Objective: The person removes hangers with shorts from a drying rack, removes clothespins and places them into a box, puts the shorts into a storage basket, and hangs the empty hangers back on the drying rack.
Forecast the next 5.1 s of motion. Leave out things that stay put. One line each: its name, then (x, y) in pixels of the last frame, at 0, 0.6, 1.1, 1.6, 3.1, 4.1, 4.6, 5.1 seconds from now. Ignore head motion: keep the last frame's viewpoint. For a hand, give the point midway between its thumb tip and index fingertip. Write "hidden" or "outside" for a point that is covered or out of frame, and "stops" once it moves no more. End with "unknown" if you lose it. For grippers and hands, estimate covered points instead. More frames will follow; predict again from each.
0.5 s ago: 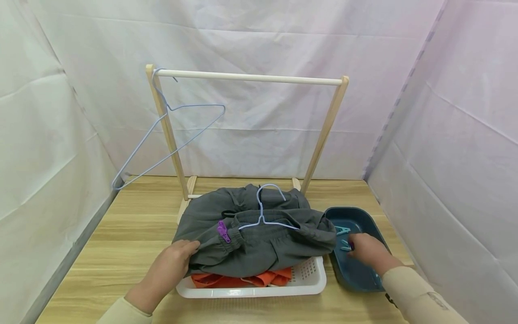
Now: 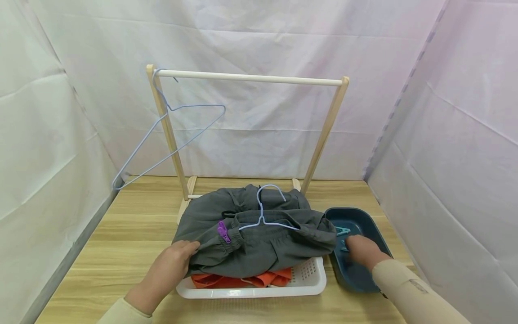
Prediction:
dark gray shorts: (257, 245) (258, 245) (258, 245) (258, 245) (258, 246) (257, 246) (254, 247) (243, 253)

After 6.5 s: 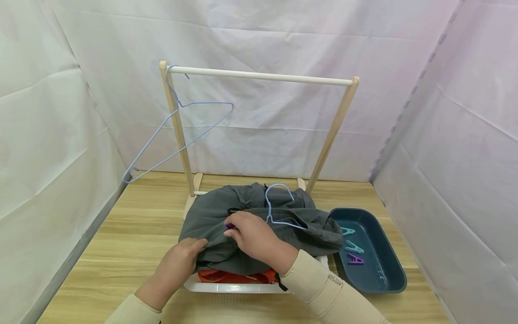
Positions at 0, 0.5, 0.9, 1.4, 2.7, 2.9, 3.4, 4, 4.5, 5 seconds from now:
dark gray shorts: (243, 255) (243, 255) (243, 256) (245, 253) (261, 244) stops
purple clothespin: (230, 226) (232, 233) (230, 233) (233, 229) (284, 233) (300, 233) (328, 232) (350, 237) (357, 254) (359, 264)
right hand: (224, 231) (224, 232) (223, 229) (228, 224) (281, 236) (297, 236) (326, 234) (347, 240) (355, 261) (358, 272)

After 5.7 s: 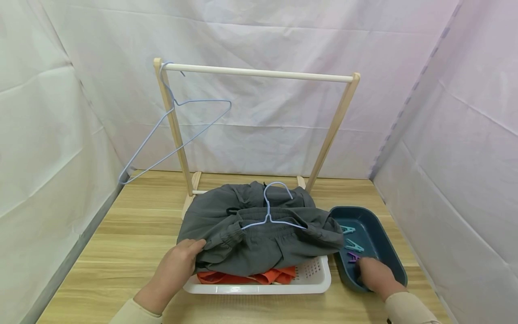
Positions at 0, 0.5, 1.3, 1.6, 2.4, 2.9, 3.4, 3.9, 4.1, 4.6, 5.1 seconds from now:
light blue wire hanger: (269, 220) (269, 220) (269, 220) (269, 220) (269, 220) (268, 221) (271, 218) (272, 218) (274, 216) (279, 210) (288, 204)
left hand: (198, 250) (198, 251) (198, 250) (198, 250) (198, 251) (198, 252) (213, 241) (232, 237) (232, 234) (232, 224) (222, 216)
right hand: (362, 278) (364, 277) (351, 242) (334, 236) (308, 232) (304, 234) (306, 231) (308, 230) (309, 229) (315, 224) (323, 220)

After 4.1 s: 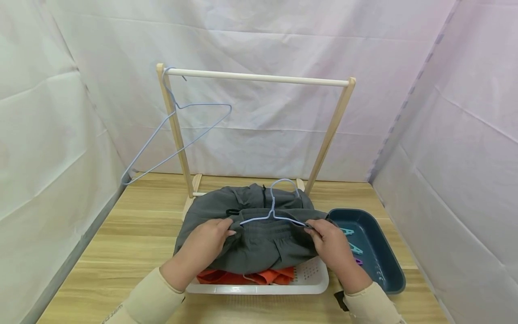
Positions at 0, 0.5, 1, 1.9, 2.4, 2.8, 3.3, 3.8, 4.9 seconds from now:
dark gray shorts: (263, 242) (264, 239) (262, 237) (262, 231) (262, 231) (262, 233) (261, 238) stops
light blue wire hanger: (272, 217) (277, 211) (286, 205) (299, 199) (303, 198) (323, 187) (319, 188) (310, 188) (295, 197)
left hand: (231, 234) (231, 224) (221, 217) (208, 209) (201, 206) (197, 207) (204, 217) (215, 237) (218, 259)
right hand: (307, 230) (312, 226) (320, 221) (333, 216) (339, 216) (345, 215) (346, 215) (343, 212) (333, 216)

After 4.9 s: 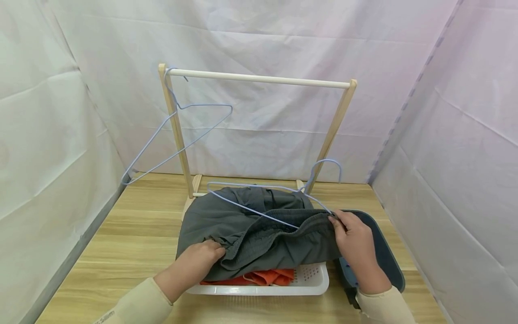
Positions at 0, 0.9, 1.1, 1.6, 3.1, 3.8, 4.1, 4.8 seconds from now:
light blue wire hanger: (295, 198) (277, 208) (273, 210) (268, 210) (239, 202) (215, 194) (213, 186) (215, 173)
left hand: (218, 260) (217, 215) (219, 211) (213, 211) (177, 203) (148, 196) (147, 195) (151, 186)
right hand: (333, 217) (317, 221) (314, 221) (309, 219) (303, 219) (307, 222) (300, 230) (293, 250)

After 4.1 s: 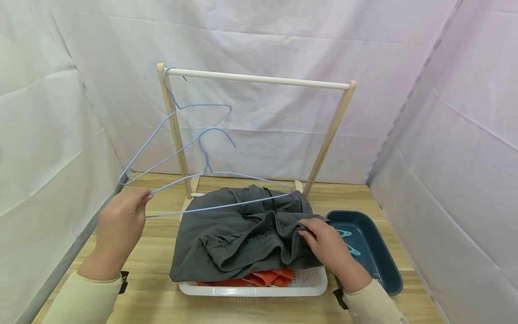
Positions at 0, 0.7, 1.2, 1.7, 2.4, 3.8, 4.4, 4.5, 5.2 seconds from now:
light blue wire hanger: (212, 186) (214, 173) (216, 168) (218, 159) (221, 147) (226, 125) (227, 120) (227, 119) (230, 116)
left hand: (146, 195) (150, 186) (155, 181) (157, 172) (164, 162) (173, 140) (175, 133) (176, 132) (182, 128)
right hand: (299, 230) (291, 250) (286, 258) (282, 263) (280, 268) (314, 257) (321, 265) (322, 267) (319, 273)

